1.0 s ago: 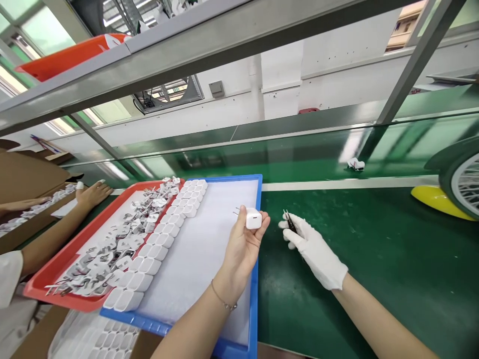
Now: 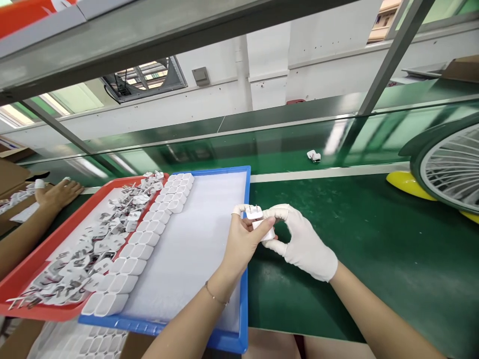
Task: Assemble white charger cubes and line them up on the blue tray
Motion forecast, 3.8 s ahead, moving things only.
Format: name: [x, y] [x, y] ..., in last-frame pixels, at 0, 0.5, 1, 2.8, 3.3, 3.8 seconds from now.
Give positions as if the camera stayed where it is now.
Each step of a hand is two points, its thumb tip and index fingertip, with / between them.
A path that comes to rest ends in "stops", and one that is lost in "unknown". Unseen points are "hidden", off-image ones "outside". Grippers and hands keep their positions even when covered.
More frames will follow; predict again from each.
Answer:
white charger cube: [259, 220] [262, 225] [256, 228] [87, 188] hidden hidden
left hand: [276, 218]/[256, 214] [279, 221]/[260, 214] [259, 209]/[265, 219] [97, 168]/[101, 169] [115, 177]/[113, 173] [172, 215]/[177, 214]
right hand: [268, 236]/[263, 219] [268, 239]/[265, 224] [261, 239]/[254, 213] unknown

